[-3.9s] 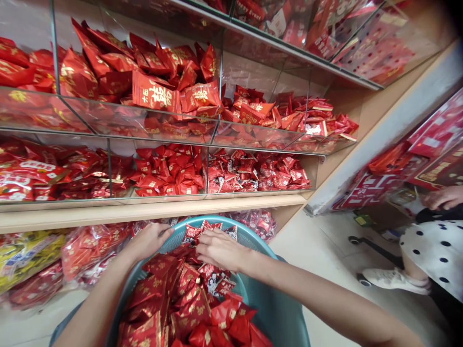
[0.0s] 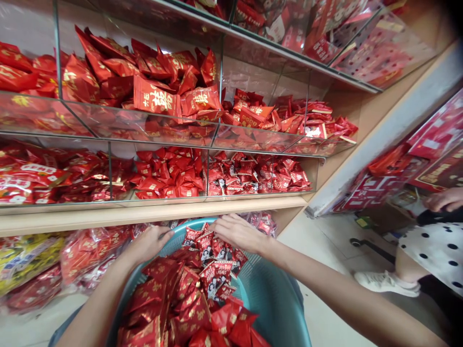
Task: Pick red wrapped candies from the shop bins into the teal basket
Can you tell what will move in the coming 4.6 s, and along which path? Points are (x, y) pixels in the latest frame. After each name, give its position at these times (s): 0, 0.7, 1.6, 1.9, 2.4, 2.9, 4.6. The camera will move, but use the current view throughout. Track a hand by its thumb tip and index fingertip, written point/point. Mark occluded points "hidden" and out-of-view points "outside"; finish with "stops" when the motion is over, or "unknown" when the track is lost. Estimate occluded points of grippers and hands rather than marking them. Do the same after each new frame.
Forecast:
teal plastic basket: (208, 299) (208, 291) (210, 295) (210, 299) (207, 301) (206, 304) (197, 321)
red candy with white cartoon print: hidden hidden (236, 170) (228, 219) (209, 252) hidden hidden
right hand: (217, 236)/(211, 233) (239, 177)/(238, 175) (234, 174)/(240, 163) (230, 228)/(233, 209) (203, 264)/(203, 229) (193, 258)/(199, 240) unknown

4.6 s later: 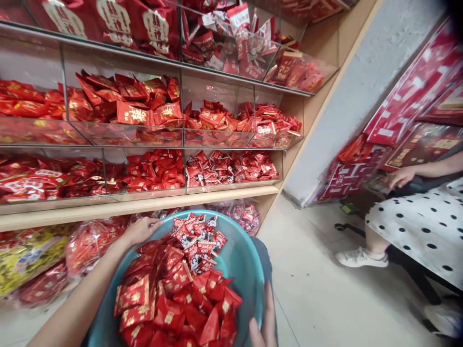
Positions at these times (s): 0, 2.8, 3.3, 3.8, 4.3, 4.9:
teal plastic basket: (182, 287) (237, 228) (239, 233) (233, 232) (225, 229) (227, 228)
left hand: (164, 223)/(164, 225) (203, 192)/(207, 193) (217, 197)/(218, 200) (214, 197)/(220, 209) (205, 198)/(211, 207) (206, 198)/(210, 205)

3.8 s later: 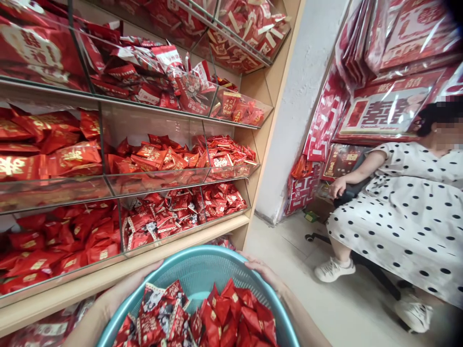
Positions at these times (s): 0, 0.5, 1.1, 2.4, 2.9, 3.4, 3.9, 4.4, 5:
teal plastic basket: (199, 314) (187, 312) (191, 306) (188, 346) outside (186, 346) (187, 338) stops
small red wrapped candy: hidden hidden hidden (199, 285) (191, 288) (189, 296) (187, 307) stops
left hand: (167, 263)/(178, 278) (154, 268)/(166, 277) (156, 265)/(166, 269) (153, 271)/(161, 272) (152, 271)/(159, 271) (153, 270)/(159, 272) (149, 272)/(153, 270) stops
right hand: (246, 264)/(237, 253) (234, 259)/(228, 253) (214, 211)/(214, 211) (203, 276)/(207, 275) (200, 282)/(201, 279) (196, 287)/(195, 287) (216, 229)/(212, 228) (216, 208)/(226, 202) (218, 208)/(227, 200)

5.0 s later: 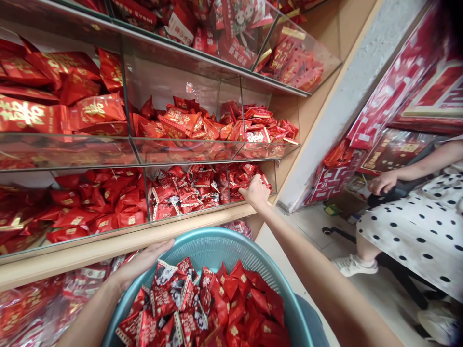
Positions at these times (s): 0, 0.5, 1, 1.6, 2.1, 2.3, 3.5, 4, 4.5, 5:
teal plastic basket: (206, 305) (206, 305) (206, 310) (206, 314) (205, 314) (203, 308) (205, 299) (205, 312) (203, 323) (204, 322)
small red wrapped candy: hidden (254, 180) (239, 222) (206, 260) (200, 267) stops
small red wrapped candy: hidden hidden hidden hidden hidden hidden hidden (268, 177) (223, 244) (212, 250)
right hand: (242, 189)/(252, 180) (248, 187)/(256, 175) (235, 224)/(239, 208) (208, 263)/(204, 251) (217, 256)/(209, 248) (225, 238)/(218, 234) (271, 177)/(274, 181) (276, 174)/(277, 181) (234, 239)/(231, 240) (222, 264)/(214, 262)

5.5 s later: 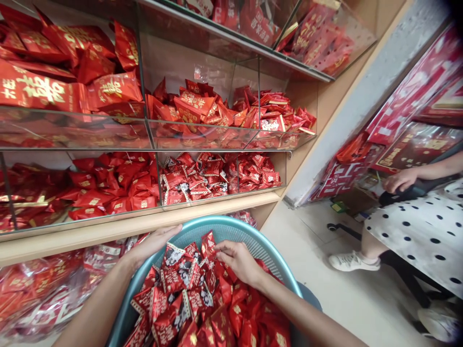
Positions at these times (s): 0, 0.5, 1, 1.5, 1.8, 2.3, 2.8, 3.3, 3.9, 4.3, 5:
teal plastic basket: (210, 297) (210, 292) (211, 284) (212, 283) (212, 284) (211, 290) (211, 293) (211, 294) (209, 289) (209, 284) (211, 281)
small red wrapped candy: hidden hidden hidden (251, 171) (255, 171) (262, 181) (224, 241) (218, 248) hidden hidden hidden
right hand: (217, 255)/(212, 255) (220, 252)/(215, 251) (248, 181)/(245, 173) (254, 166)/(253, 167) (260, 165)/(259, 166) (276, 179)/(275, 178) (233, 244)/(233, 248) (228, 258)/(227, 262) (230, 251)/(231, 248) (253, 175)/(252, 175) (245, 173)/(246, 172)

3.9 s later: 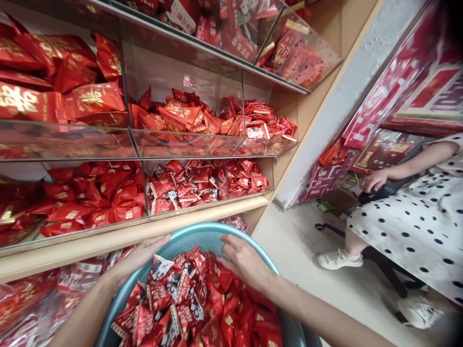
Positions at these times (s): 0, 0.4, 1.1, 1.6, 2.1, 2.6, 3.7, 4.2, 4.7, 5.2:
teal plastic basket: (200, 302) (200, 296) (202, 293) (204, 291) (204, 291) (202, 308) (198, 297) (201, 296) (202, 304) (201, 307)
small red wrapped candy: hidden hidden hidden hidden (246, 166) (242, 204) hidden hidden hidden hidden
small red wrapped candy: hidden hidden hidden hidden hidden hidden hidden (251, 184) (258, 193) (207, 253)
right hand: (221, 259)/(222, 256) (242, 181)/(241, 181) (234, 179)/(235, 177) (229, 169)/(227, 169) (246, 158)/(244, 163) (249, 193)/(248, 199) (222, 221)/(221, 228) (245, 189)/(249, 182) (248, 197)/(254, 188) (206, 257)/(207, 243)

